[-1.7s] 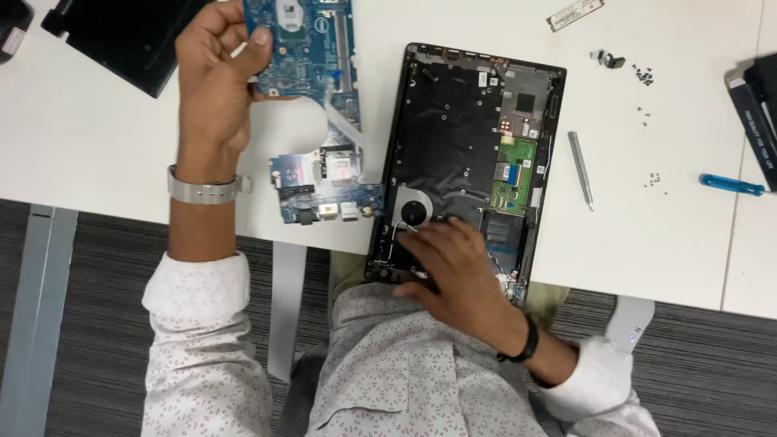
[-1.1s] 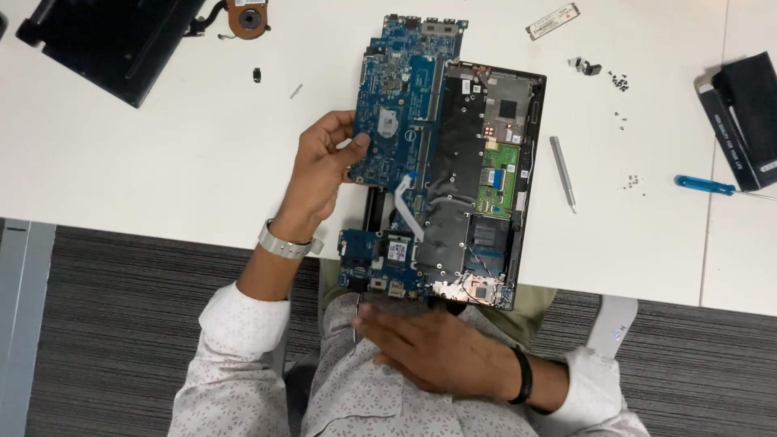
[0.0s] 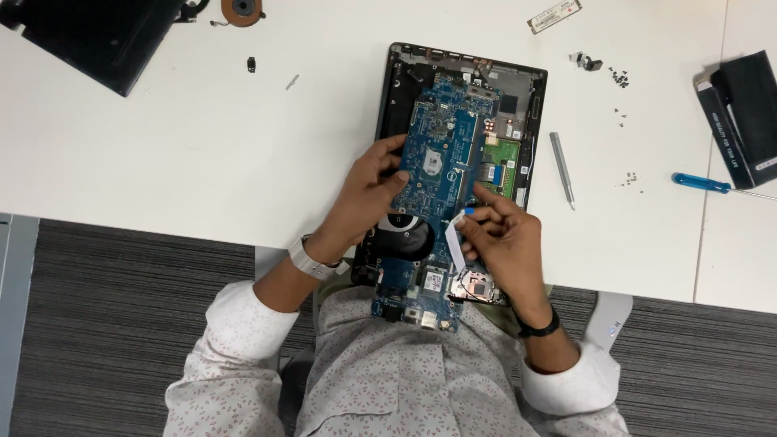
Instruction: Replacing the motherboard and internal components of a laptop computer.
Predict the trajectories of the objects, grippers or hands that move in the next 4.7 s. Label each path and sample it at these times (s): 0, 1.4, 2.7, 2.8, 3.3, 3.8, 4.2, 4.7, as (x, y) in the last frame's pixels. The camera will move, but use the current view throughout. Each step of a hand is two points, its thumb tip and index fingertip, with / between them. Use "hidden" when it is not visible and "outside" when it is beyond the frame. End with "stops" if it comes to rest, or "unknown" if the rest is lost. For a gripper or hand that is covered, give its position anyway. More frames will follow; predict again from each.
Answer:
blue laptop motherboard: (442, 194) (433, 159) (437, 155) (436, 156) (433, 156) (424, 161) stops
thin white and black antenna wires: hidden hidden (364, 271) (365, 272) (359, 267) (354, 257) (359, 260) (388, 266)
left hand: (408, 172)/(407, 139) (391, 143)/(391, 109) (342, 268)/(355, 260) (345, 267)/(355, 262) (363, 278)/(363, 257) (380, 288)/(382, 252) (351, 294)/(353, 282) (325, 191)/(315, 160)
right hand: (462, 221)/(476, 184) (460, 179)/(468, 148) (469, 173)/(474, 146) (468, 173)/(474, 146) (461, 173)/(468, 146) (454, 177)/(460, 150) (449, 176)/(455, 153) (451, 181)/(456, 155)

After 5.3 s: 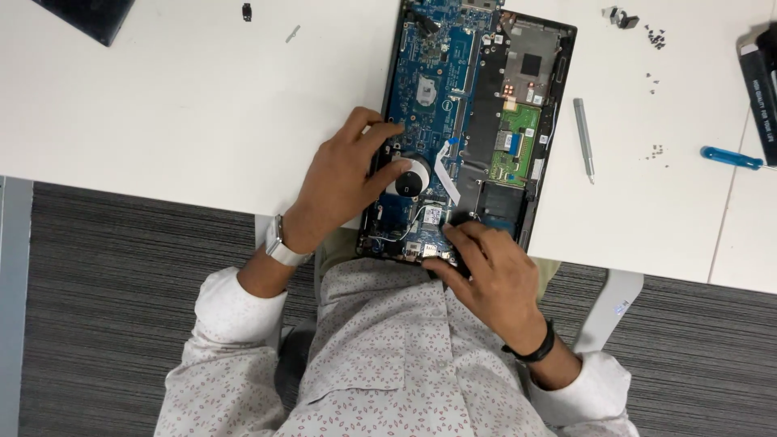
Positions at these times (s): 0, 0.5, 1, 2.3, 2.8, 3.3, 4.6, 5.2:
thin white and black antenna wires: (402, 234) (402, 234) (403, 236) (392, 213) (393, 206) (396, 199) stops
left hand: (405, 166)/(399, 128) (397, 217)/(387, 185) (399, 214)/(392, 182) (396, 214)/(397, 179) (399, 209)/(399, 180) (400, 205)/(397, 180) stops
right hand: (427, 265)/(449, 228) (431, 267)/(439, 238) (432, 280)/(443, 243) (432, 282)/(446, 243) (438, 278)/(450, 248) (439, 273)/(453, 245) stops

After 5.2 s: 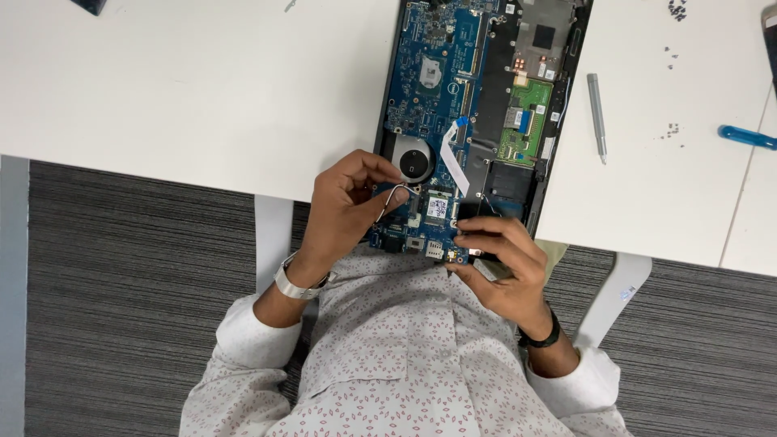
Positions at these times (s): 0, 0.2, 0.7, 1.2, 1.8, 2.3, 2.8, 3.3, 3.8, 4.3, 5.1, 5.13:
blue laptop motherboard: (439, 112) (438, 111) (439, 113) (439, 113) (439, 113) (442, 110) (442, 105) (445, 101) (445, 103) (453, 97) (448, 89) (448, 89)
thin white and black antenna wires: (397, 188) (396, 188) (399, 192) (402, 190) (400, 191) (401, 192) (399, 182) (393, 197) (392, 204) (394, 194) (375, 196) (375, 196)
left hand: (404, 193)/(398, 173) (405, 194)/(399, 175) (405, 195)/(397, 180) (408, 198)/(404, 172) (410, 194)/(402, 181) (413, 190)/(401, 180) (409, 183)/(395, 176) (415, 178)/(393, 174) (415, 172)/(389, 172) (416, 166)/(394, 164) (403, 162)/(373, 161) (404, 163)/(374, 162)
right hand: (446, 265)/(461, 240) (449, 264)/(462, 239) (449, 265)/(462, 241) (448, 262)/(460, 239) (449, 264)/(463, 241) (452, 260)/(468, 240) (452, 256)/(466, 234) (456, 268)/(476, 231) (490, 280)/(501, 229) (540, 17)/outside (526, 12)/outside (526, 12)/outside

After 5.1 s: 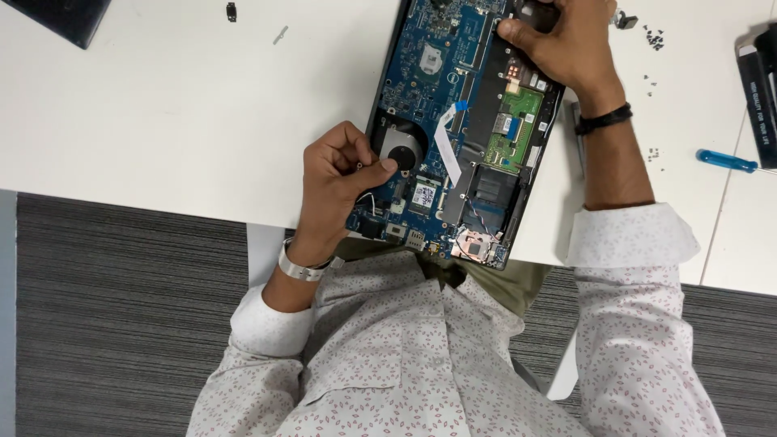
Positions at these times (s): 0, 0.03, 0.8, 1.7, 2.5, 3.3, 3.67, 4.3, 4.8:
blue laptop motherboard: (436, 98) (436, 98) (436, 99) (444, 92) (441, 93) (439, 86) (443, 83) (448, 69) (444, 64)
open black laptop chassis: (467, 120) (467, 120) (469, 114) (477, 107) (475, 107) (474, 100) (476, 97) (481, 82) (477, 75)
thin white and black antenna wires: (369, 195) (369, 195) (381, 207) (389, 207) (385, 228) (373, 214) stops
left hand: (395, 164)/(366, 163) (396, 165)/(368, 164) (390, 162)/(383, 156) (393, 231)/(391, 200) (366, 207)/(362, 199) (378, 218)/(386, 170) (379, 211)/(375, 170) (356, 160)/(375, 146) (393, 173)/(382, 114)
right hand: (506, 30)/(518, 3) (506, 29)/(519, 3) (514, 18)/(533, 11) (528, 8)/(534, 9) (523, 4)/(528, 1) outside/(529, 2) outside outside (499, 48)/(506, 33)

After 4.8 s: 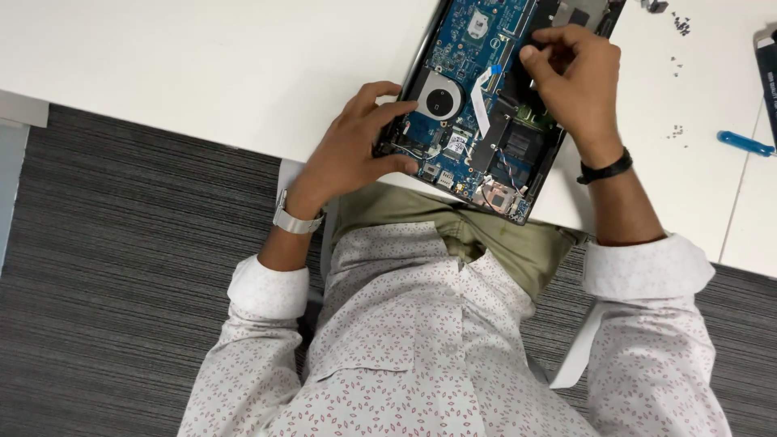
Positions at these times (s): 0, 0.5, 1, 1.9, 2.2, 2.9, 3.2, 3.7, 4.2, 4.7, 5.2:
blue laptop motherboard: (478, 61) (484, 54) (490, 45) (498, 55) (504, 51) (512, 41) (505, 49) (491, 71) (493, 61) stops
open black laptop chassis: (505, 76) (511, 69) (516, 61) (513, 67) (513, 67) (509, 69) (510, 71) (507, 79) (514, 80) stops
thin white and black antenna wires: (420, 157) (420, 157) (420, 157) (451, 120) (428, 95) (420, 77) (435, 106) (435, 162) (410, 159) (405, 141) (415, 170)
left hand: (416, 163)/(411, 105) (424, 171)/(416, 101) (425, 149)/(429, 88) (424, 142)/(428, 113) (414, 118)/(405, 116) (432, 166)/(421, 114) (440, 183)/(417, 138) (433, 188)/(418, 156) (433, 182)/(412, 152) (429, 172)/(407, 137) (431, 171)/(421, 120)
right hand: (528, 53)/(535, 40) (505, 49)/(534, 36) (520, 34)/(544, 10) (529, 38)/(531, 41) (534, 38)/(533, 35) (541, 33)/(539, 24) (543, 43)/(546, 15) (522, 47)/(546, 12) (523, 39)/(547, 5) (527, 35)/(542, 3) (532, 30)/outside

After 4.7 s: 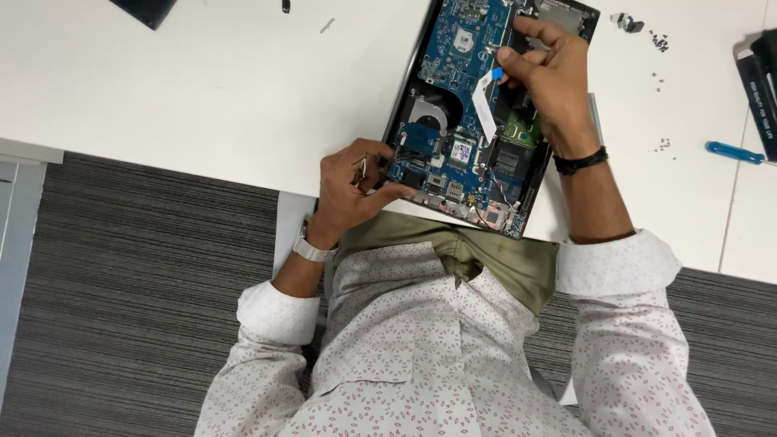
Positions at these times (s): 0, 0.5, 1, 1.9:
blue laptop motherboard: (469, 75) (466, 76) (462, 73) (445, 67)
open black laptop chassis: (490, 96) (489, 100) (482, 91) (459, 102)
thin white and black antenna wires: (363, 169) (366, 197) (375, 201) (334, 124)
left hand: (413, 188)/(390, 156) (414, 188)/(401, 140) (417, 189)/(405, 144) (342, 125)/(334, 86)
right hand: (501, 54)/(514, 23) (506, 49)/(518, 16) (504, 44)/outside (527, 56)/(557, 28)

